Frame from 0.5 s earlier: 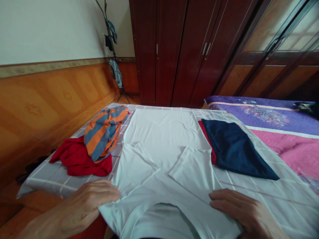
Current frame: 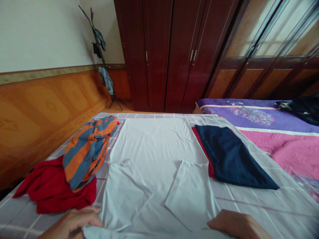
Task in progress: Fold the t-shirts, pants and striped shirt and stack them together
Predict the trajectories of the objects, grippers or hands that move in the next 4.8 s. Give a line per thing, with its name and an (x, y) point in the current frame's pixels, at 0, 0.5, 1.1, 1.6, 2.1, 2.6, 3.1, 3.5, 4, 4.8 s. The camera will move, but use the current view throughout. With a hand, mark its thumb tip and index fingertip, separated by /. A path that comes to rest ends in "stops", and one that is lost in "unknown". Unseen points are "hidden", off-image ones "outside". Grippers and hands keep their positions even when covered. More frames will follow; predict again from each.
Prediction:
white t-shirt: (158, 159) (159, 142) (159, 141) (160, 140) (159, 141) (159, 143) (157, 142) (157, 140) (157, 142) (158, 139)

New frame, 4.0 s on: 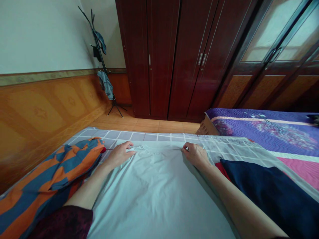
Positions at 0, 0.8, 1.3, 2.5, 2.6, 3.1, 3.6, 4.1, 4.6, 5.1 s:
left hand: (134, 152)/(133, 147) (140, 151)/(144, 151) (148, 167)/(150, 151) (165, 187)/(164, 163) (185, 224)/(183, 182) (119, 175)/(120, 158) (87, 206)/(89, 205) (69, 226)/(68, 231) outside/(65, 236) (128, 227)/(137, 201)
right hand: (184, 149)/(185, 150) (179, 157)/(175, 150) (166, 165)/(168, 149) (184, 189)/(190, 170) (185, 189)/(190, 170) (185, 188)/(191, 170) (186, 189)/(190, 171) (186, 189)/(190, 171) (186, 190)/(189, 171) (163, 215)/(167, 185)

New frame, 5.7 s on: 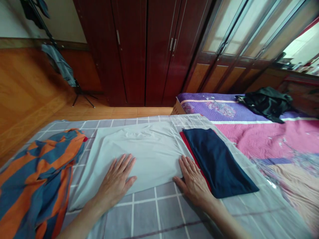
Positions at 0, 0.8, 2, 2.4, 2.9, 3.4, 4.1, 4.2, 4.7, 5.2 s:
white t-shirt: (142, 156) (142, 156) (142, 156) (142, 156) (142, 156) (142, 156) (142, 156) (142, 156) (140, 158) (135, 158)
left hand: (134, 177)/(137, 159) (135, 179)/(136, 160) (145, 157)/(145, 143) (142, 145)/(139, 134) (137, 145)/(134, 134) (124, 143)/(120, 134) (110, 169)/(108, 155) (109, 169)/(107, 155) (98, 165)/(98, 156) (92, 163)/(94, 156)
right hand: (177, 177)/(181, 159) (148, 162)/(149, 147) (151, 137)/(151, 133) (150, 137)/(152, 130) (146, 142)/(147, 132) (150, 138)/(155, 129) (153, 136)/(157, 128) (155, 137)/(158, 129) (191, 167)/(195, 164) (185, 161)/(188, 163)

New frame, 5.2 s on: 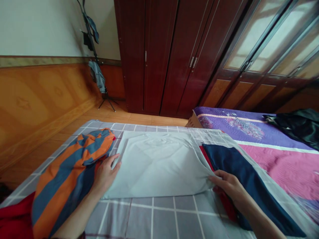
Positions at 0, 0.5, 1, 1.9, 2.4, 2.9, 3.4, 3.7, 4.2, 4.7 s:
white t-shirt: (157, 163) (142, 166) (131, 164) (134, 169) (138, 170) (162, 184) (181, 189) (181, 187) (176, 188) (169, 183)
left hand: (120, 161)/(120, 155) (110, 159)/(112, 157) (111, 173)/(113, 165) (103, 200)/(103, 173) (108, 192)/(108, 185) (161, 231)/(160, 230) (157, 214)/(164, 176) (152, 199)/(157, 194) (142, 162)/(145, 164) (117, 184)/(129, 179)
right hand: (207, 177)/(210, 181) (171, 155)/(171, 155) (126, 199)/(123, 194) (158, 194)/(150, 186) (167, 187)/(167, 189) (190, 165)/(192, 168) (213, 229)/(207, 206) (225, 228)/(211, 217) (208, 211)/(199, 211) (202, 222)/(189, 217)

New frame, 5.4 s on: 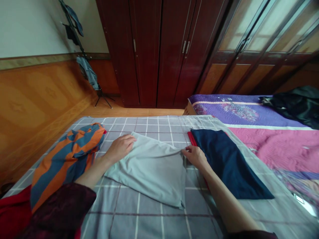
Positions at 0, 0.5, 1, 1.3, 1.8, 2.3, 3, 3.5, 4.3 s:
left hand: (133, 144)/(138, 143) (141, 136)/(142, 137) (143, 134)/(143, 135) (142, 133)/(142, 129) (134, 152)/(137, 146) (148, 159)/(149, 144) (148, 144)/(147, 134) (138, 167)/(139, 152) (147, 173)/(149, 155)
right hand: (184, 150)/(185, 150) (186, 152)/(186, 155) (188, 150)/(187, 154) (185, 156)/(188, 160) (184, 183)/(186, 180) (160, 171)/(164, 153) (161, 157)/(170, 144) (160, 196)/(163, 169) (171, 162)/(178, 148)

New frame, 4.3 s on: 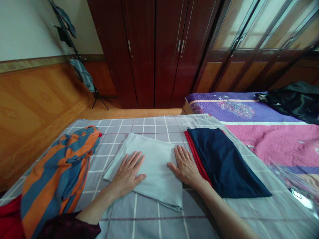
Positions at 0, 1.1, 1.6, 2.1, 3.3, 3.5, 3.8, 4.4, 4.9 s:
white t-shirt: (151, 169) (151, 169) (151, 169) (151, 169) (151, 169) (151, 169) (147, 167) (151, 170) (230, 170)
left hand: (144, 176)/(145, 157) (138, 165)/(130, 148) (137, 165)/(128, 149) (136, 165)/(128, 150) (128, 157)/(124, 147) (122, 152)/(120, 146) (126, 149)/(121, 151) (134, 147)/(133, 145) (204, 125)/(201, 125)
right hand: (168, 163)/(175, 149) (131, 155)/(130, 145) (156, 142)/(161, 132) (173, 202)/(172, 176) (186, 169)/(189, 160) (184, 170)/(185, 163) (174, 166)/(178, 172) (179, 170)/(175, 160) (287, 192)/(268, 169)

